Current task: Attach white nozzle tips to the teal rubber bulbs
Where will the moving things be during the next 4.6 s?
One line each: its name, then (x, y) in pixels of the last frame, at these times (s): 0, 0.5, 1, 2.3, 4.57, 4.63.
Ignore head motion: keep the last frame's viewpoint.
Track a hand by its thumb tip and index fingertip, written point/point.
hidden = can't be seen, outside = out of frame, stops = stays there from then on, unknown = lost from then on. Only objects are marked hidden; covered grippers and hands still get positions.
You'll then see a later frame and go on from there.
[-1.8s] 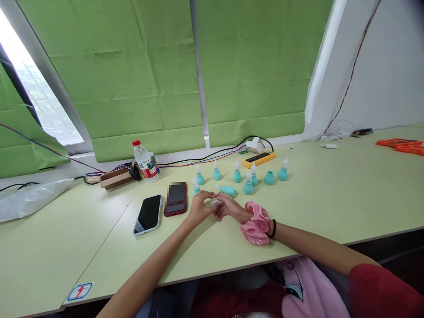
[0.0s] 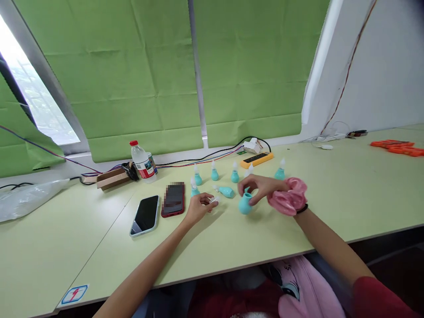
teal rubber bulb: (246, 204) (219, 207) (225, 204) (231, 210) (208, 210) (207, 210)
white nozzle tip: (214, 201) (207, 195) (214, 200) (215, 205) (208, 194) (209, 193)
left hand: (218, 203)/(215, 199) (210, 196)/(212, 190) (214, 200)/(215, 195) (219, 208)/(218, 202) (210, 195)/(210, 190) (211, 196)/(210, 191)
right hand: (252, 206)/(245, 199) (218, 214)/(217, 208) (223, 207)/(224, 206) (221, 208)/(223, 213) (211, 195)/(210, 196) (214, 196)/(213, 197)

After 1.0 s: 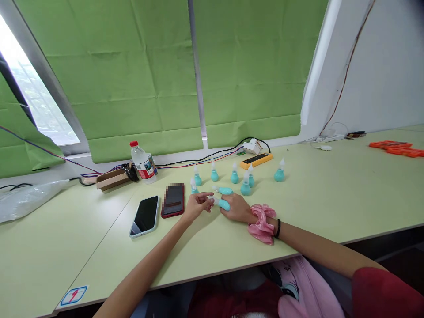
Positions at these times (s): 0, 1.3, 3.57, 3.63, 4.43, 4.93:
teal rubber bulb: (225, 205) (230, 210) (207, 210) (207, 210) (206, 205) (205, 205)
left hand: (214, 200)/(215, 196) (218, 208)/(217, 203) (209, 196)/(209, 191) (210, 197)/(210, 191) (215, 203)/(214, 199) (215, 204)/(215, 199)
right hand: (223, 207)/(224, 206) (220, 209)/(223, 213) (211, 196)/(210, 197) (213, 197)/(212, 198) (220, 193)/(219, 192) (218, 198)/(216, 195)

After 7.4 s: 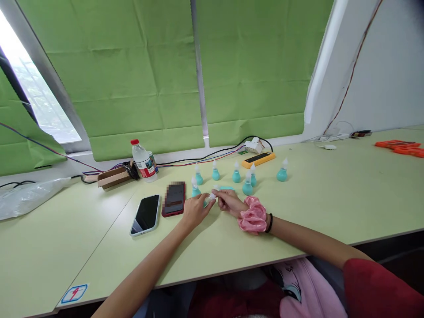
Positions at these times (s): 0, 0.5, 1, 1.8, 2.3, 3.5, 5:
teal rubber bulb: (205, 204) (200, 214) (201, 214) (207, 186) stops
white nozzle tip: (211, 197) (213, 202) (215, 200) (206, 176) stops
teal rubber bulb: (227, 188) (227, 188) (227, 188) (227, 188) (220, 188) (218, 204) (215, 206)
left hand: (214, 200)/(211, 196) (212, 199)/(212, 209) (215, 202)/(213, 212) (197, 189)/(195, 182) (200, 193)/(198, 187) (211, 196)/(210, 206) (201, 188)/(203, 200)

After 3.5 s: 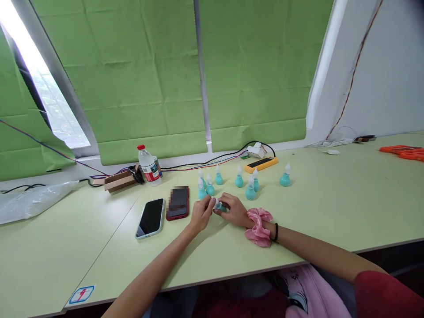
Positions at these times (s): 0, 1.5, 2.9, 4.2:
left hand: (215, 200)/(214, 209) (205, 192)/(207, 204) (217, 203)/(217, 205) (215, 204)/(216, 204)

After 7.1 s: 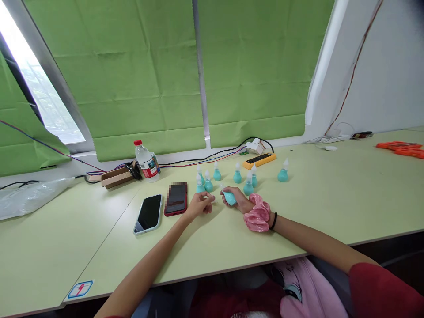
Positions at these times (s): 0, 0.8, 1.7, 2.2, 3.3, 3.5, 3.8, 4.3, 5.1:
teal rubber bulb: (229, 198) (222, 201) (220, 207) (219, 207) (221, 207) (221, 207) (221, 206) (220, 205) (225, 194)
white nozzle tip: (221, 192) (214, 199) (212, 206) (212, 206) (213, 206) (214, 206) (213, 206) (212, 205) (205, 195)
left hand: (214, 198)/(212, 203) (208, 202)/(212, 203) (215, 198)/(209, 210) (215, 197)/(208, 209) (216, 199)/(209, 208) (216, 198)/(209, 210) (215, 199)/(209, 209) (216, 198)/(210, 207) (207, 188)/(203, 202)
right hand: (225, 189)/(224, 195) (218, 204)/(218, 205) (212, 211)/(211, 211) (211, 212)/(211, 210) (214, 212)/(213, 210) (214, 212)/(213, 211) (213, 211)/(213, 211) (213, 209)/(212, 210) (219, 195)/(221, 196)

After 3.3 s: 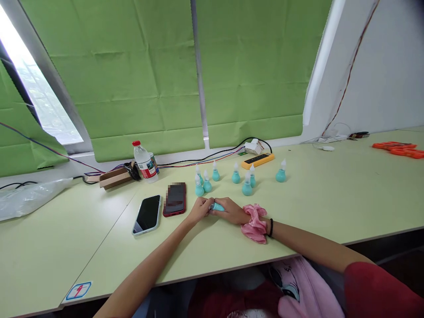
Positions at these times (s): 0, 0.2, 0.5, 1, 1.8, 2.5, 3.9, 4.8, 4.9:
teal rubber bulb: (219, 208) (219, 208) (219, 207) (218, 207) (223, 195) (220, 196) stops
white nozzle tip: (211, 207) (212, 207) (211, 207) (210, 206) (204, 195) hidden (222, 191) (224, 204) (226, 203)
teal bulb with white nozzle: (199, 188) (199, 188) (199, 188) (199, 188) (199, 188) (199, 188) (211, 205) stops
left hand: (214, 199)/(207, 209) (214, 199)/(208, 210) (214, 200)/(207, 210) (215, 199)/(208, 207) (205, 189)/(202, 203) (212, 202)/(208, 196) (211, 207)/(215, 202) (221, 207)/(218, 205) (219, 205)/(216, 203)
right hand: (212, 212)/(211, 211) (212, 212)/(212, 211) (211, 212)/(211, 212) (211, 210)/(210, 211) (217, 196)/(219, 197) (221, 194)/(220, 186) (220, 193)/(221, 182) (218, 193)/(226, 206) (218, 193)/(225, 206)

